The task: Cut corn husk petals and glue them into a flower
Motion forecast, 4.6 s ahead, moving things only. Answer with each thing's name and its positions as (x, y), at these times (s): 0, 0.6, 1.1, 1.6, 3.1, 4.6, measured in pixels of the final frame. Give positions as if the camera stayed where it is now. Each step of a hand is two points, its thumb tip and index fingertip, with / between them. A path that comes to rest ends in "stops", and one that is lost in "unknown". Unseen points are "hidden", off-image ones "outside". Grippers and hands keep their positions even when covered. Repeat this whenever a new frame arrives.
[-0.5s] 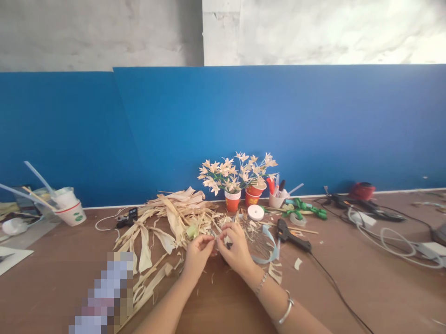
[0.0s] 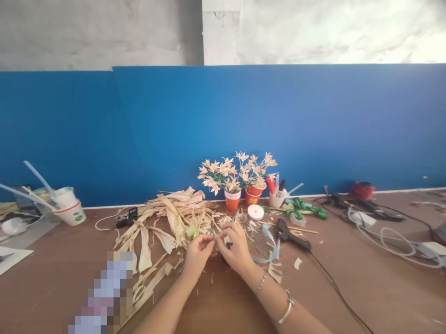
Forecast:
black hot glue gun: (291, 238) (291, 238) (291, 238) (291, 238) (232, 244) (229, 248)
right hand: (220, 238)/(220, 240) (222, 237)/(218, 235) (221, 235)/(220, 239) (220, 235)/(221, 241) (229, 246)/(231, 250) (230, 253)/(231, 256)

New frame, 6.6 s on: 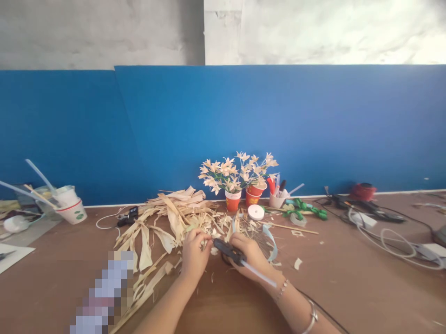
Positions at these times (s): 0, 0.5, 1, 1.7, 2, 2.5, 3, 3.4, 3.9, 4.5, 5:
black hot glue gun: (229, 250) (253, 229) (271, 233) (292, 238) stops
right hand: (231, 254)/(232, 256) (250, 236)/(251, 233) unknown

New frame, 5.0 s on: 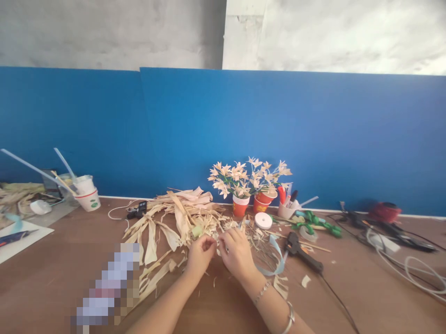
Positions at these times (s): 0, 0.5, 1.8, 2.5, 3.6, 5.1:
black hot glue gun: (301, 252) (301, 252) (301, 252) (301, 252) (301, 233) (241, 230)
left hand: (216, 244)/(216, 246) (215, 242)/(215, 244) (223, 250)/(224, 252) (221, 245)/(218, 248) (218, 238)/(217, 244) (223, 247)/(221, 249)
right hand: (223, 240)/(219, 243) (225, 240)/(220, 234) (225, 241)/(227, 248) (225, 235)/(225, 243) (299, 241)/(300, 235) (229, 240)/(229, 237)

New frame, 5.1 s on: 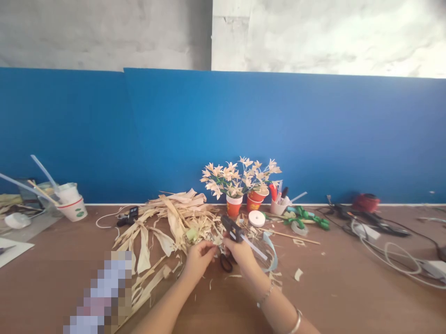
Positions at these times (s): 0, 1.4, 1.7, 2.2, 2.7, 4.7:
black hot glue gun: (234, 230) (224, 250) (224, 250) (224, 249) (224, 249) hidden
small corn husk flower: (217, 244) (208, 238) stops
left hand: (218, 248)/(216, 250) (210, 237)/(207, 242) (210, 238)/(208, 242) (210, 238)/(208, 242) (210, 238)/(208, 242) (205, 239)/(206, 241)
right hand: (224, 241)/(224, 237) (226, 255)/(227, 257) stops

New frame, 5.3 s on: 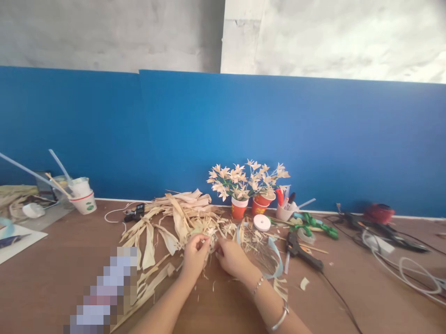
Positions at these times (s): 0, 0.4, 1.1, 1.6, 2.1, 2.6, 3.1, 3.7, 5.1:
small corn husk flower: (208, 238) (211, 239) (215, 241) stops
left hand: (209, 240)/(210, 242) (209, 239)/(210, 242) (213, 242)/(213, 246) (214, 243)/(214, 246) (215, 243)/(215, 246) (215, 244)/(215, 246) (216, 241)/(214, 245) (219, 245)/(214, 240) (215, 243)/(212, 242)
right hand: (222, 254)/(216, 252) (222, 245)/(217, 244) (220, 239)/(218, 242) (221, 239)/(219, 241) (221, 238)/(219, 240) (221, 238)/(219, 240) (225, 229)/(223, 230) (223, 236)/(227, 243) (220, 239)/(224, 244)

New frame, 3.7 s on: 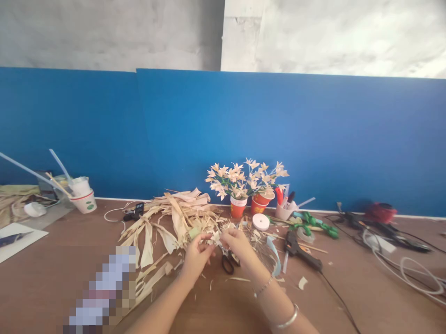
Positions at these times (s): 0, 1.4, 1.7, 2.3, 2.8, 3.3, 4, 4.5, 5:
black-handled scissors: (226, 259) (226, 259) (226, 259) (226, 259) (226, 259) (226, 259) (225, 255) (225, 250) (231, 246)
small corn husk flower: (215, 238) (213, 239) (211, 239) (210, 239) (211, 240) (211, 239) (203, 232) stops
left hand: (216, 244)/(212, 239) (213, 242)/(210, 241) (212, 242)/(210, 241) (210, 243)/(208, 241) (211, 243)/(208, 241) (211, 242)/(208, 241) (208, 237)/(203, 237) (205, 236)/(200, 236) (204, 234)/(199, 237)
right hand: (221, 235)/(225, 242) (218, 238)/(221, 243) (216, 238)/(220, 245) (212, 244)/(214, 249) (216, 238)/(218, 241) (219, 236)/(220, 241) (232, 260)/(230, 254) (234, 259)/(229, 252) (243, 256)/(231, 250)

